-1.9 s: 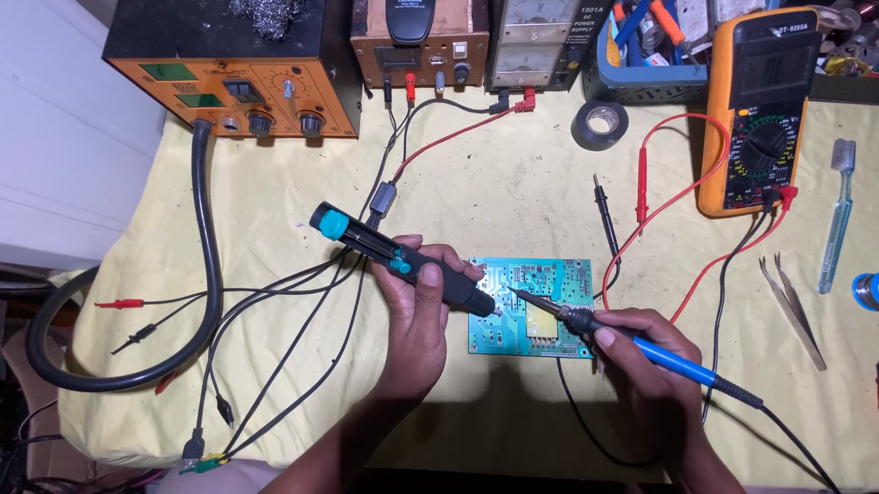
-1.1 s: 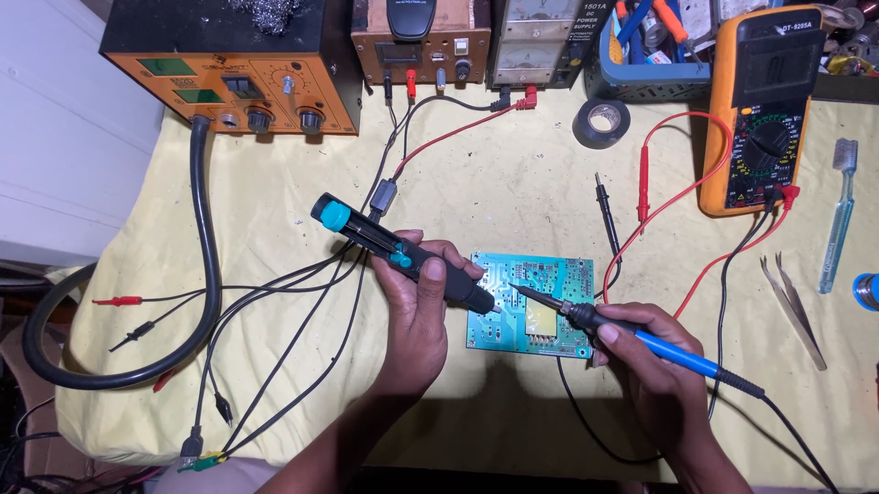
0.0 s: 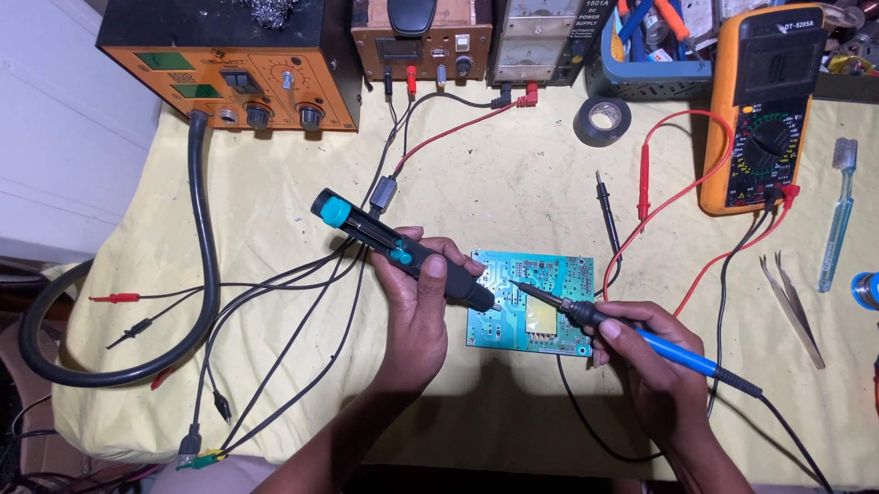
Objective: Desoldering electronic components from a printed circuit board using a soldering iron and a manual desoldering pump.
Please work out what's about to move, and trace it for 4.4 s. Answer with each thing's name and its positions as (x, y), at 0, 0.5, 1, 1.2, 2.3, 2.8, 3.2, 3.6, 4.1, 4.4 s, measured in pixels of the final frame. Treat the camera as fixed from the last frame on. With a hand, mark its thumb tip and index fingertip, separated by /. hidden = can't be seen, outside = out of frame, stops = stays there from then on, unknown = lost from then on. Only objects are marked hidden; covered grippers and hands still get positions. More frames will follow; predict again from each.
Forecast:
black and teal desoldering pump: (405, 252) (405, 252) (406, 279) (389, 286) (332, 254) (421, 217) (434, 222) (445, 228) (405, 222) (406, 426)
blue-handled soldering iron: (637, 336) (638, 335) (635, 334) (637, 333) (635, 331) (635, 334) (636, 334) (638, 334) (700, 321) (681, 327)
left hand: (434, 258)/(423, 236) (433, 258)/(423, 234) (381, 272)/(430, 263) (358, 257)/(405, 245) (346, 247)/(302, 194) (436, 219)/(433, 199) (452, 227)/(445, 205) (467, 233)/(460, 211) (437, 241)/(418, 185) (342, 433)/(440, 474)
right hand: (606, 328)/(596, 308) (607, 329)/(598, 308) (606, 326)/(599, 309) (606, 325)/(599, 306) (605, 324)/(599, 305) (604, 325)/(597, 307) (603, 323)/(596, 308) (604, 323)/(596, 308) (692, 316)/(685, 299) (672, 319)/(667, 304)

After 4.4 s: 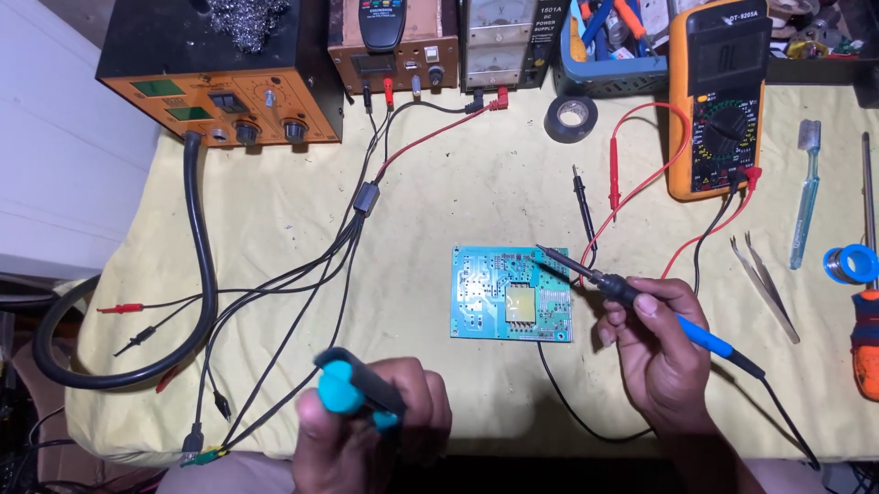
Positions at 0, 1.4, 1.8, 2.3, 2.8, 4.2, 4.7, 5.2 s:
black and teal desoldering pump: (371, 398) (383, 272) stops
blue-handled soldering iron: (650, 309) (615, 328) stops
left hand: (308, 400)/(408, 443) (411, 267)/(394, 251) (414, 268)/(395, 252) (416, 266)/(394, 250) (417, 267)/(395, 251) stops
right hand: (641, 302)/(636, 288) (581, 318)/(574, 307) (581, 318)/(575, 306) (582, 316)/(573, 305) (581, 315)/(571, 304) (580, 321)/(572, 305) stops

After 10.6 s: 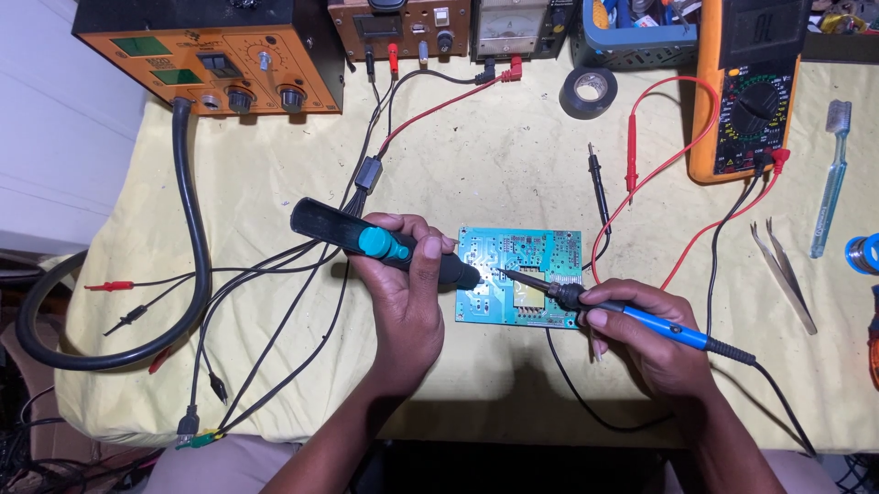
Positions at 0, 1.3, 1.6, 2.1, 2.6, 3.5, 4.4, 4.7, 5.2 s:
left hand: (429, 241)/(403, 219) (430, 240)/(402, 222) (429, 240)/(401, 222) (429, 241)/(400, 223) (429, 242)/(401, 223) (440, 251)/(411, 231) (429, 249)/(402, 230) (413, 253)/(401, 226) (415, 241)/(407, 210)

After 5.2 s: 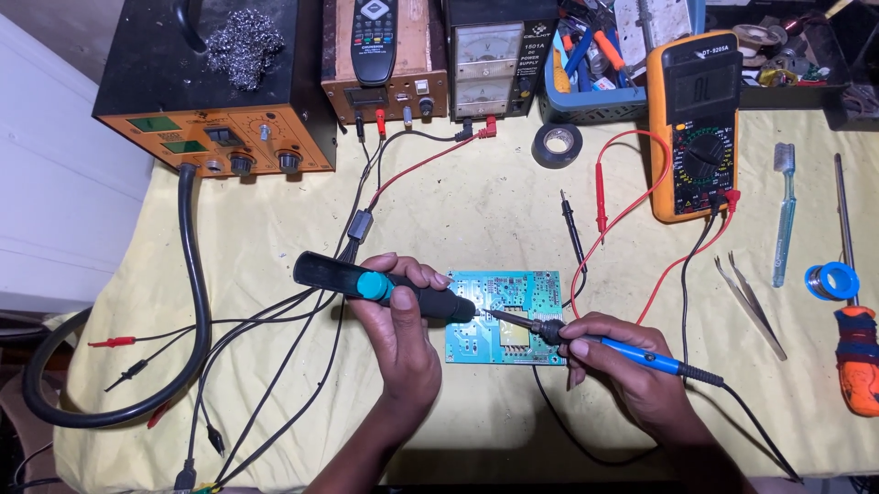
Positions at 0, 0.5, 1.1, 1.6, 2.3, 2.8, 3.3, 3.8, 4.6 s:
black and teal desoldering pump: (386, 288) (382, 291) (392, 294) (398, 294) (396, 303) (259, 358) (345, 253) (381, 180) (390, 197)
blue-handled soldering iron: (603, 343) (603, 343) (603, 343) (603, 343) (641, 335) (655, 337) (542, 284) (561, 219) (591, 278)
green printed circuit board: (505, 317) (505, 317) (505, 317) (505, 317) (505, 317) (505, 317) (506, 305) (514, 234) (513, 234)
left hand: (401, 292)/(393, 263) (404, 294)/(386, 262) (414, 299)/(398, 267) (421, 299)/(402, 267) (433, 306)/(419, 275) (172, 364)/(283, 383) (307, 240)/(360, 245) (343, 159)/(385, 155) (409, 192)/(396, 181)
right hand: (576, 347)/(560, 337) (576, 347)/(560, 337) (575, 348)/(560, 338) (576, 348)/(560, 338) (629, 340)/(617, 322) (647, 351)/(622, 310) (514, 356)/(520, 287) (523, 276)/(540, 219) (569, 265)/(568, 255)

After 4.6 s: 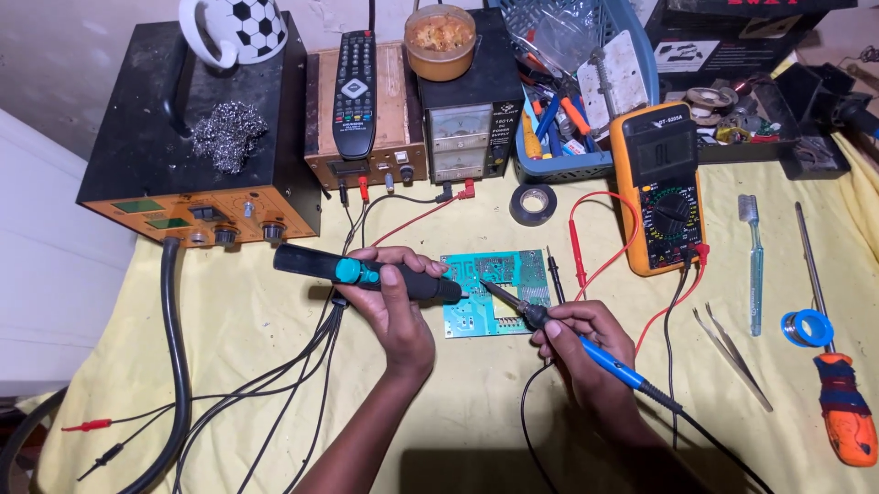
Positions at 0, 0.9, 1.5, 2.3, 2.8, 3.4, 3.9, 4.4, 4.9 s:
black and teal desoldering pump: (369, 274) (372, 273) (378, 271) (381, 271) (389, 275) stops
blue-handled soldering iron: (573, 339) (563, 350) (556, 357) (555, 359) (554, 358) (543, 364) (543, 368) (529, 377) (522, 385)
left hand: (388, 270)/(376, 258) (394, 265)/(378, 253) (405, 264)/(384, 252) (412, 263)/(390, 256) (416, 266)/(395, 251) stops
right hand: (551, 326)/(549, 315) (537, 337)/(535, 330) (531, 346)/(528, 339) (529, 350)/(527, 344) (530, 347)/(530, 335) (517, 364)/(516, 348) (519, 364)/(518, 352) (509, 373)/(505, 362) (503, 374)/(505, 376)

